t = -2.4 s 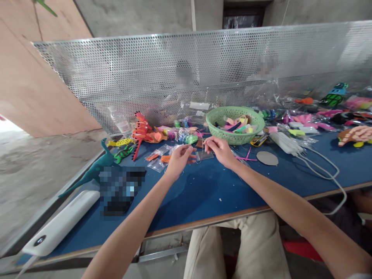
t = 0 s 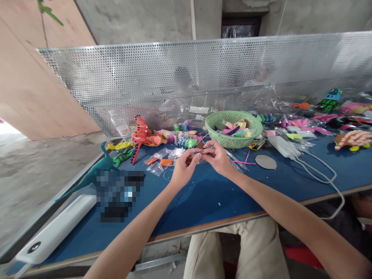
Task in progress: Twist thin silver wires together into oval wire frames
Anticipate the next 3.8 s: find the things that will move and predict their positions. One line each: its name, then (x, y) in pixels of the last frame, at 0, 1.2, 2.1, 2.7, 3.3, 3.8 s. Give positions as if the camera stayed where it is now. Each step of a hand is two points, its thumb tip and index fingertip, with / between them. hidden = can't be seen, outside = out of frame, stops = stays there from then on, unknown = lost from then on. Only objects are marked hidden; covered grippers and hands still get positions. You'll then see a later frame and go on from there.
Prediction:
left hand: (200, 156)/(202, 152) (198, 159)/(200, 157) (193, 154)/(195, 155) (191, 151)/(192, 153) (192, 157)/(193, 156) (198, 158)/(199, 158)
right hand: (200, 156)/(206, 147) (201, 158)/(200, 158) (202, 156)/(199, 156) stops

